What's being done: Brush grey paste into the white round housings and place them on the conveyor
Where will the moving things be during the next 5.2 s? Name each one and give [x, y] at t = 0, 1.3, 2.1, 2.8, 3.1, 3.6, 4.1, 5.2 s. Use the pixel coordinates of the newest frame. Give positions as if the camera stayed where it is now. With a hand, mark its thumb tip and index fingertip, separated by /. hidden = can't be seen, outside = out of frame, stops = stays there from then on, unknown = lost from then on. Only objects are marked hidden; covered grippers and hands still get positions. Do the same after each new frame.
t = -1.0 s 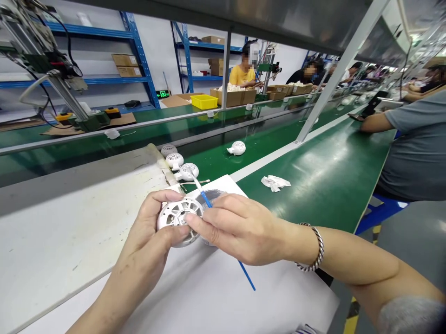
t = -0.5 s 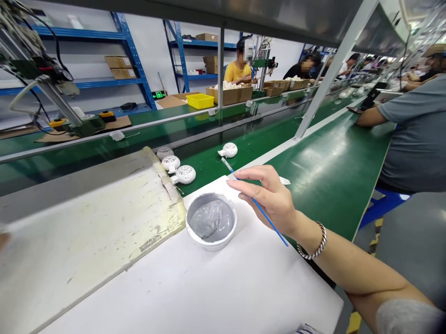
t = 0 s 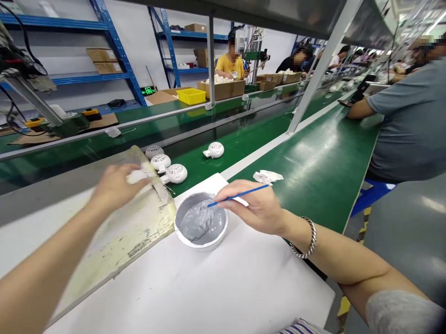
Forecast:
blue-handled brush: [236, 196] [220, 184] [221, 185] [191, 184] [189, 191] [214, 265] [195, 188] [204, 261]
white round housing: [176, 173] [127, 195] [143, 215] [152, 232] [151, 236] [148, 235] [148, 265] [155, 248]
right hand: [220, 204]/[215, 203] [224, 173]/[226, 175] [224, 177]/[229, 177] [198, 172]/[204, 173] [194, 183]/[202, 179] [198, 260]/[202, 274] [197, 203]/[177, 205] [184, 254]/[174, 249]

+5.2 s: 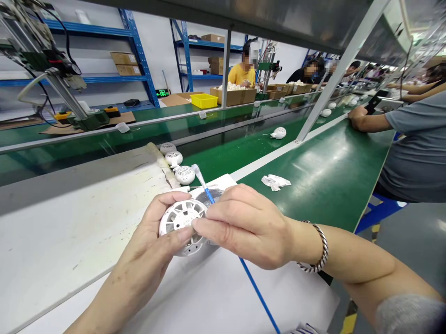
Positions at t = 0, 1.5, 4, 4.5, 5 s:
blue-handled brush: [230, 237] [237, 232] [236, 193] [235, 182] [231, 187]
white round housing: [185, 174] [185, 174] hidden [147, 179] [164, 189]
left hand: [196, 221]/[185, 199] [196, 230]/[188, 201] unknown
right hand: [215, 228]/[203, 226] [222, 232]/[200, 227] [224, 200]/[225, 201] [231, 179]/[235, 180] [237, 173]/[239, 180]

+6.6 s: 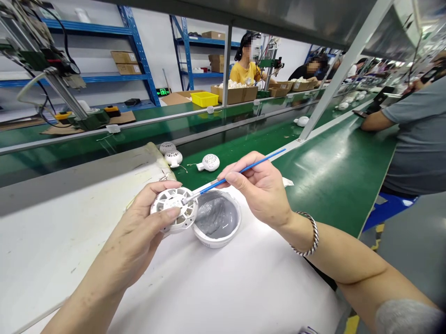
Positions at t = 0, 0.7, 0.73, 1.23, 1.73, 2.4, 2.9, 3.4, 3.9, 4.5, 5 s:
blue-handled brush: [234, 174] [279, 161] [278, 162] [272, 167] [276, 173] [220, 239] [272, 181] [256, 195] [244, 202] [239, 182] [233, 188]
white round housing: [174, 210] [124, 204] [122, 205] [102, 216] [113, 227] [177, 247] hidden hidden hidden hidden hidden
white round housing: [210, 162] [210, 162] [210, 162] [210, 162] [210, 162] [210, 162] [210, 162] [210, 162] [195, 162] [178, 175] [189, 190]
left hand: [182, 202]/[178, 187] [139, 197]/[128, 188] [132, 196]/[123, 188] [111, 197]/[99, 198] [122, 211]/[105, 207] [197, 254]/[182, 225] unknown
right hand: [226, 173]/[235, 173] [276, 154]/[281, 158] [275, 156]/[279, 159] [266, 164]/[272, 166] [266, 174]/[271, 173] [212, 250]/[193, 257] [257, 184]/[253, 175] [243, 199]/[240, 200] [236, 206]/[232, 210] [240, 175]/[242, 177] [239, 177]/[241, 181]

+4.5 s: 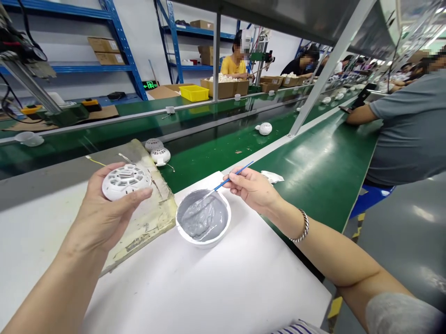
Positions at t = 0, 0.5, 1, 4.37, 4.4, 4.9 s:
blue-handled brush: [228, 180] [221, 187] [222, 179] [250, 191] [248, 193] [233, 201]
white round housing: [161, 156] [161, 156] [161, 156] [161, 156] [161, 156] [150, 148]
white round housing: [127, 182] [151, 199] [118, 206] hidden hidden hidden
left hand: [152, 191]/[123, 164] [173, 214]/[150, 176] [112, 179]/[116, 179] [156, 146]/[147, 145] [162, 146]/[154, 145] [157, 141]/[152, 140]
right hand: [228, 174]/[231, 175] [228, 175]/[230, 179] [231, 168]/[235, 171] [236, 197]/[229, 196] [235, 198]/[229, 196] [225, 201]/[216, 203]

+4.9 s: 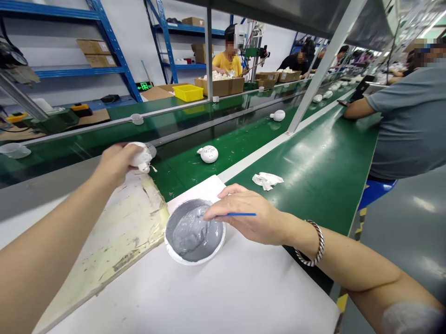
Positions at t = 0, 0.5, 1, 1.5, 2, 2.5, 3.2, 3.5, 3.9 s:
blue-handled brush: [226, 215] [223, 194] [220, 192] [224, 192] [227, 190] [208, 189] [201, 330] outside [173, 228]
white round housing: [139, 155] [70, 198] [81, 209] [110, 208] [91, 225] [101, 258] [122, 267] [122, 262] [124, 273]
left hand: [145, 148]/[141, 146] [54, 191]/[78, 185] [81, 219]/[85, 192] [133, 220]/[100, 182] [114, 222]/[107, 206] [80, 216]/[107, 221] [99, 228]/[133, 229] [102, 224]/[131, 228] [98, 232]/[133, 235]
right hand: [217, 216]/[207, 220] [220, 195]/[221, 192] [225, 181]/[228, 185] [229, 186]/[234, 184] [232, 183]/[236, 181] [220, 184]/[228, 176] outside outside [180, 216]/[199, 214]

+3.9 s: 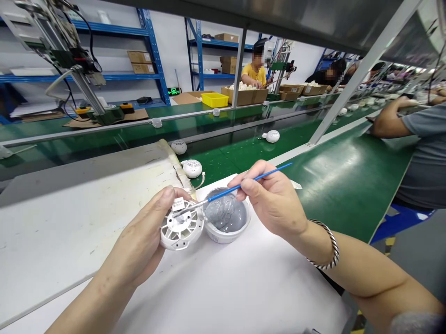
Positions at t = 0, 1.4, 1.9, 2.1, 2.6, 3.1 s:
blue-handled brush: [232, 189] [241, 229] [283, 195] [285, 183] [256, 197] [251, 190]
white round housing: [181, 225] [196, 225] hidden hidden hidden hidden
white round housing: [192, 169] [192, 169] [192, 169] [192, 169] [196, 166] [166, 155]
left hand: [175, 189]/[187, 200] [208, 224]/[195, 202] unknown
right hand: [241, 180]/[249, 184] [230, 236]/[211, 227] [268, 189]/[257, 184] [267, 184]/[261, 177] [245, 201]/[242, 202] [243, 195]/[240, 197]

